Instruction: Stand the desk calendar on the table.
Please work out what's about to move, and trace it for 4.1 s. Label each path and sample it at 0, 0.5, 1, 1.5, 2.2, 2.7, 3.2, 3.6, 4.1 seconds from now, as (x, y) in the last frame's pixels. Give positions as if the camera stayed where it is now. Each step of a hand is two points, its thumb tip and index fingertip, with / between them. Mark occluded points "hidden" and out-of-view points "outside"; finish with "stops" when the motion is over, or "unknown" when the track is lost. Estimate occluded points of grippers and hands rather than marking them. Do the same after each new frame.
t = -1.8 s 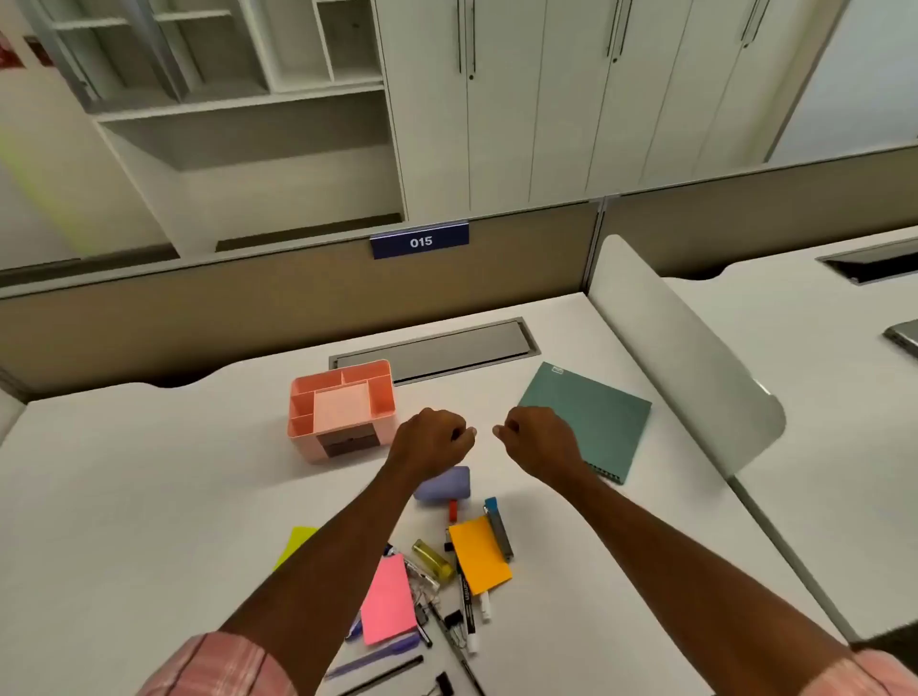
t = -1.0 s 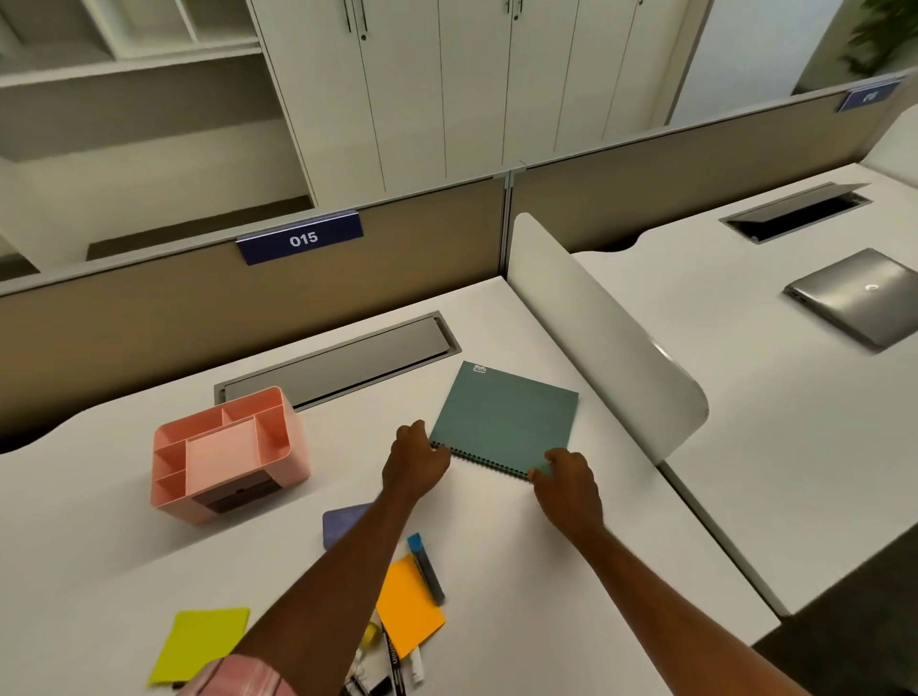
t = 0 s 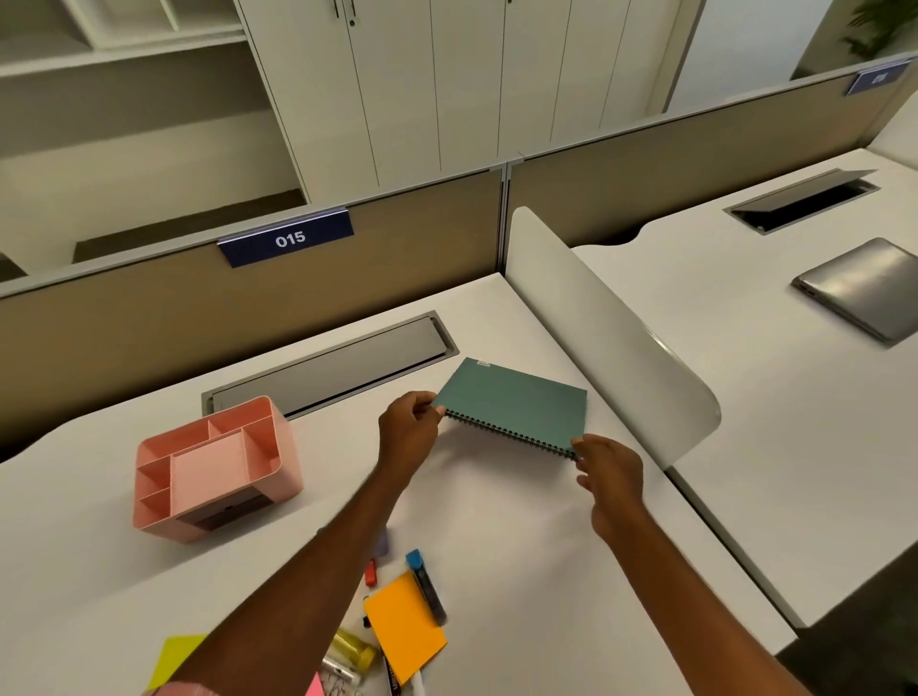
green spiral desk calendar: (514, 406) (506, 411) (504, 382) (512, 356) (517, 354) (514, 357) stops
left hand: (439, 409)/(436, 402) (435, 366)/(438, 365) (437, 339)/(436, 340) (452, 325)/(443, 324) (467, 333)/(463, 341) (466, 334)/(463, 341) (450, 329)/(460, 348) (438, 337)/(449, 348) (426, 339)/(425, 347)
right hand: (576, 444)/(578, 443) (583, 398)/(587, 404) (580, 374)/(583, 379) (587, 344)/(589, 366) (584, 340)/(550, 361) (582, 343)/(548, 357) (583, 354)/(557, 363) (593, 357)/(563, 363) (599, 374)/(583, 380)

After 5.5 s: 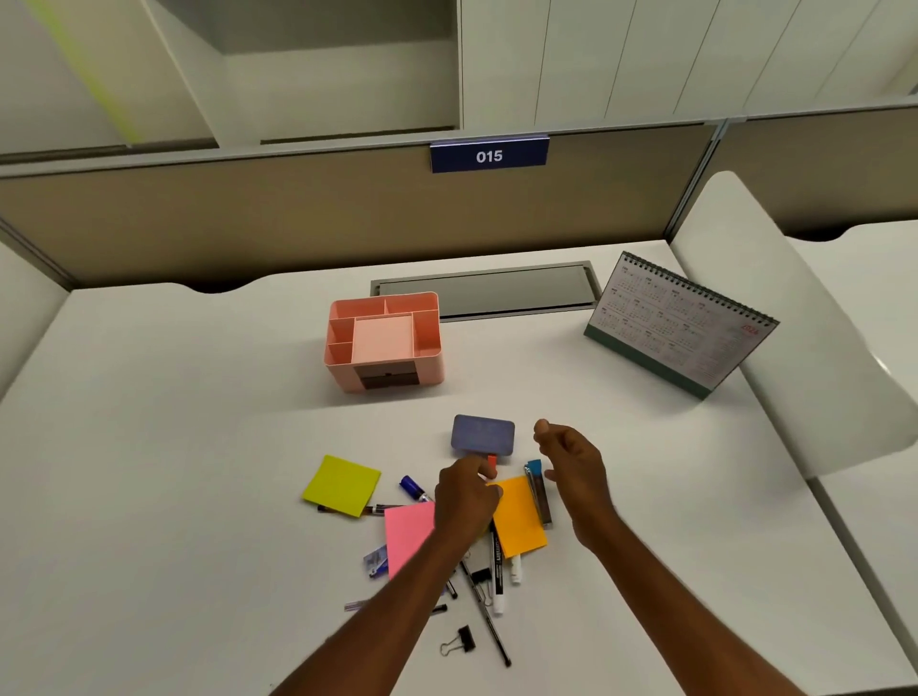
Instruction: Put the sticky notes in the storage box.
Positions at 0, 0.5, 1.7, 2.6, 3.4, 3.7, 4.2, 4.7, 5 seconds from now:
orange sticky note pad: (519, 517) (483, 440) (413, 303) stops
pink sticky note pad: (407, 535) (407, 535) (407, 535) (407, 535) (407, 535) (408, 545) (409, 543) (405, 425) (403, 336)
left hand: (499, 487)/(492, 473) (465, 425)/(470, 417) (389, 290)/(387, 290) (395, 302)/(389, 294) (400, 470)/(401, 469) (407, 526)/(398, 495) (398, 511)/(398, 505) (386, 411)/(387, 402) (378, 326)/(378, 318)
right hand: (543, 424)/(536, 429) (508, 419)/(495, 409) (427, 294)/(427, 297) (427, 311)/(432, 299) (408, 509)/(412, 467) (413, 585)/(410, 496) (410, 532)/(410, 498) (420, 405)/(413, 396) (428, 319)/(420, 313)

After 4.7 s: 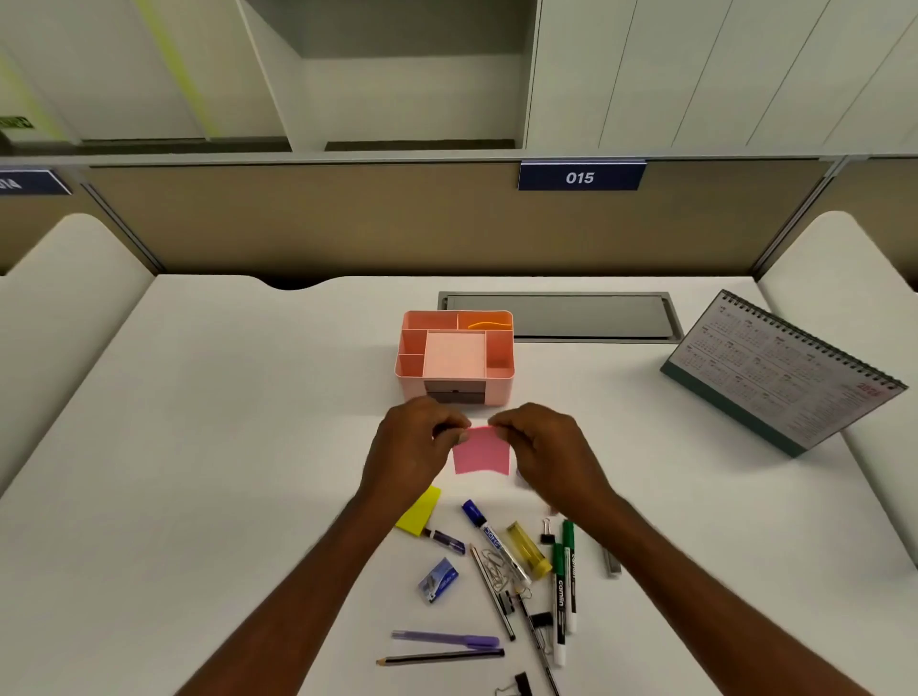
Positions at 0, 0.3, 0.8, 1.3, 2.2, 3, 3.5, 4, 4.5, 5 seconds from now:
pink sticky note pad: (480, 449) (487, 357) (490, 287) (494, 314) (493, 324) stops
yellow sticky note pad: (419, 509) (419, 509) (419, 509) (419, 509) (419, 509) (419, 509) (402, 494) (390, 500) (402, 467) (428, 443)
left hand: (464, 433)/(466, 424) (466, 344)/(467, 336) (472, 272)/(472, 270) (475, 302)/(473, 296) (478, 317)/(476, 316) (483, 389)/(492, 372) (411, 528)/(397, 495) (412, 543)/(392, 505) (397, 499)/(388, 481) (411, 439)/(388, 407)
right hand: (500, 430)/(492, 420) (518, 342)/(509, 335) (518, 274)/(513, 272) (514, 307)/(511, 311) (507, 327)/(509, 317) (504, 383)/(495, 369) (428, 530)/(428, 489) (413, 531)/(417, 500) (404, 464)/(408, 464) (444, 432)/(439, 428)

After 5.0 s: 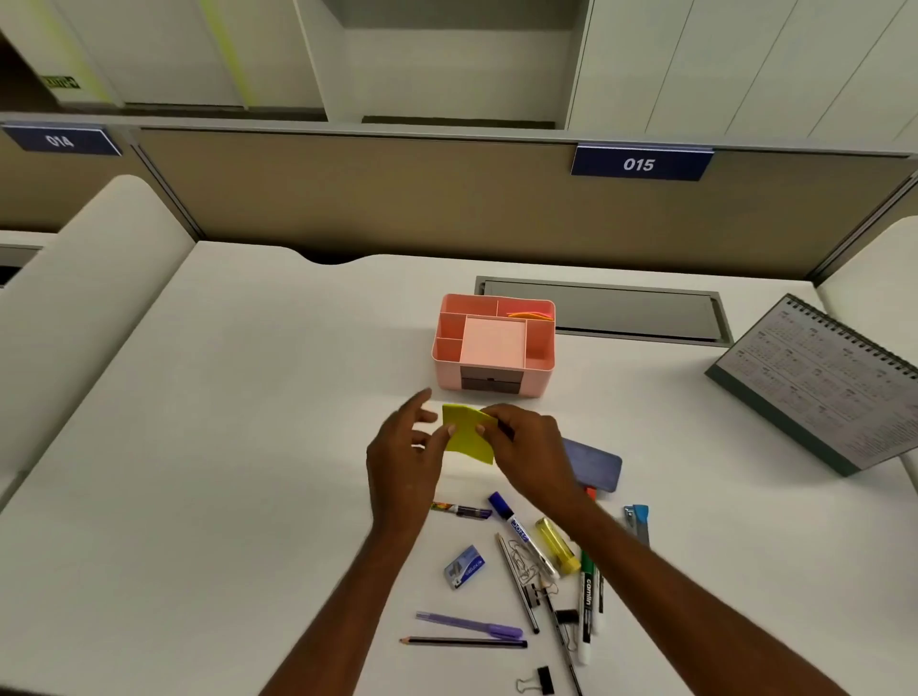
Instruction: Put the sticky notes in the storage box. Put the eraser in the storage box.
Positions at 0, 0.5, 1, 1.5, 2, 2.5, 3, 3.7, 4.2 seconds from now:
yellow sticky note pad: (468, 432) (521, 335) (539, 279) (536, 304) (534, 307) stops
blue whiteboard eraser: (591, 465) (591, 465) (591, 465) (591, 465) (591, 465) (591, 465) (591, 465) (591, 463) (588, 401)
left hand: (449, 427)/(428, 392) (499, 330)/(495, 316) (516, 267)/(519, 261) (521, 289)/(517, 286) (520, 300)/(519, 294) (522, 297)/(523, 288) (564, 412)/(568, 396) (579, 478)/(571, 440) (581, 431)/(572, 386)
right hand: (483, 422)/(478, 418) (549, 329)/(545, 314) (570, 267)/(562, 262) (554, 301)/(555, 298) (547, 316)/(554, 310) (550, 319)/(554, 308) (594, 417)/(590, 403) (626, 473)/(621, 456) (610, 411)/(616, 366)

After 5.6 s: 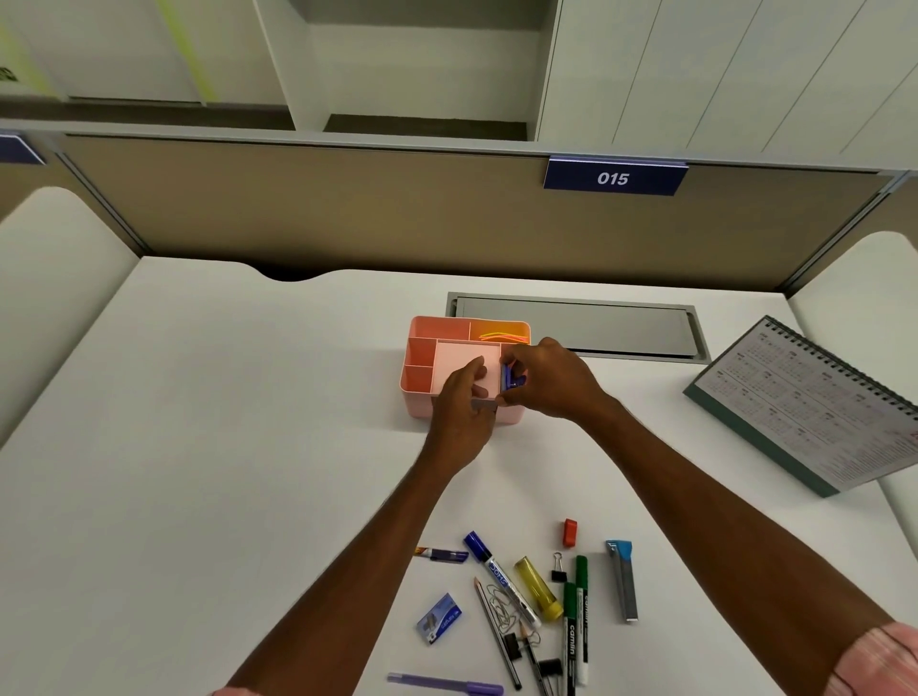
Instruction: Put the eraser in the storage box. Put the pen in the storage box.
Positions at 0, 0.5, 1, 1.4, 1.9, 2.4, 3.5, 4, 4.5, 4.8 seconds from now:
green-capped marker: (582, 620) (582, 620) (582, 620) (582, 620) (582, 620) (582, 620) (558, 589) (444, 455) (419, 336) (415, 344)
green-capped marker: (571, 644) (571, 644) (571, 644) (571, 644) (571, 644) (571, 644) (571, 644) (568, 632) (578, 601) (580, 594)
left hand: (494, 405)/(483, 367) (495, 403)/(485, 365) (489, 399)/(485, 363) (482, 402)/(482, 366) (496, 448)/(502, 414) (521, 582)/(543, 556) (543, 562)/(532, 536) (432, 435)/(425, 422) (418, 312)/(406, 300) (418, 326)/(410, 318)
right hand: (495, 394)/(505, 360) (493, 396)/(502, 360) (496, 402)/(500, 359) (500, 404)/(504, 361) (516, 443)/(520, 408) (571, 586)/(569, 558) (547, 613)/(554, 572) (551, 632)/(566, 599) (571, 612)/(582, 567) (570, 603)/(580, 558)

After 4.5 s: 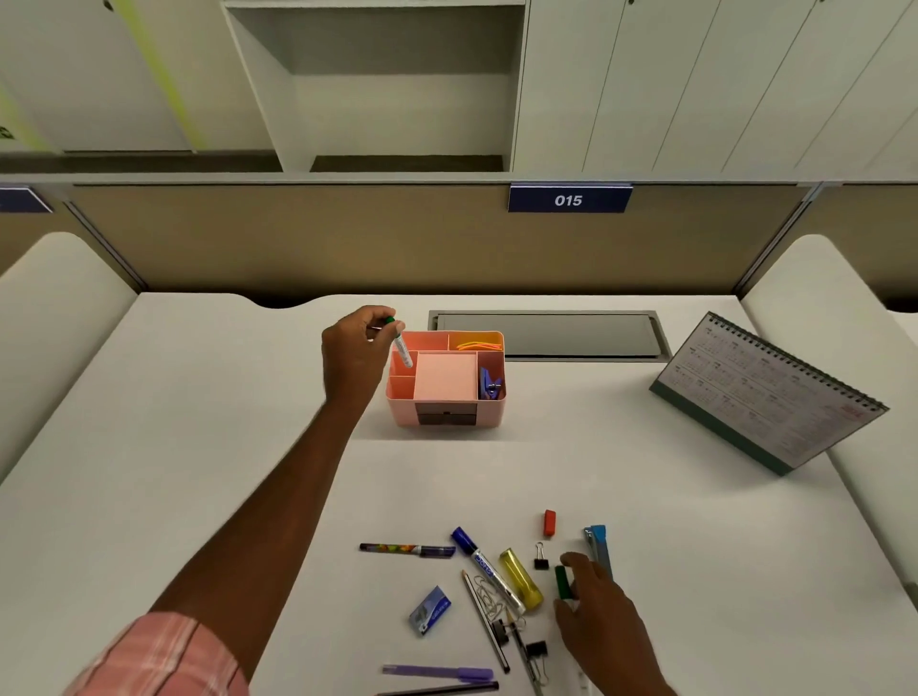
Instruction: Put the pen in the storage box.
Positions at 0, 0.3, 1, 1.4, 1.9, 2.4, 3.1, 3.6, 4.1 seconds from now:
green-capped marker: (400, 344) (398, 353) (397, 353) (395, 366) stops
green-capped marker: (567, 593) (567, 583) (565, 587) (541, 553) (475, 503) (385, 380) (396, 350) stops
blue-capped marker: (488, 570) (488, 570) (488, 570) (488, 570) (488, 570) (461, 540) (460, 527) stops
left hand: (398, 323)/(387, 313) (400, 337)/(393, 330) (399, 343)/(386, 326) (474, 424)/(472, 414) (475, 499)/(473, 480) (379, 367)/(367, 352) (397, 339)/(389, 331) (392, 344)/(385, 339) (399, 348)/(387, 340)
right hand: (552, 592)/(561, 550) (551, 582)/(558, 541) (547, 576)/(555, 536) (531, 544)/(533, 501) (474, 523)/(483, 479) (463, 541)/(455, 516) stops

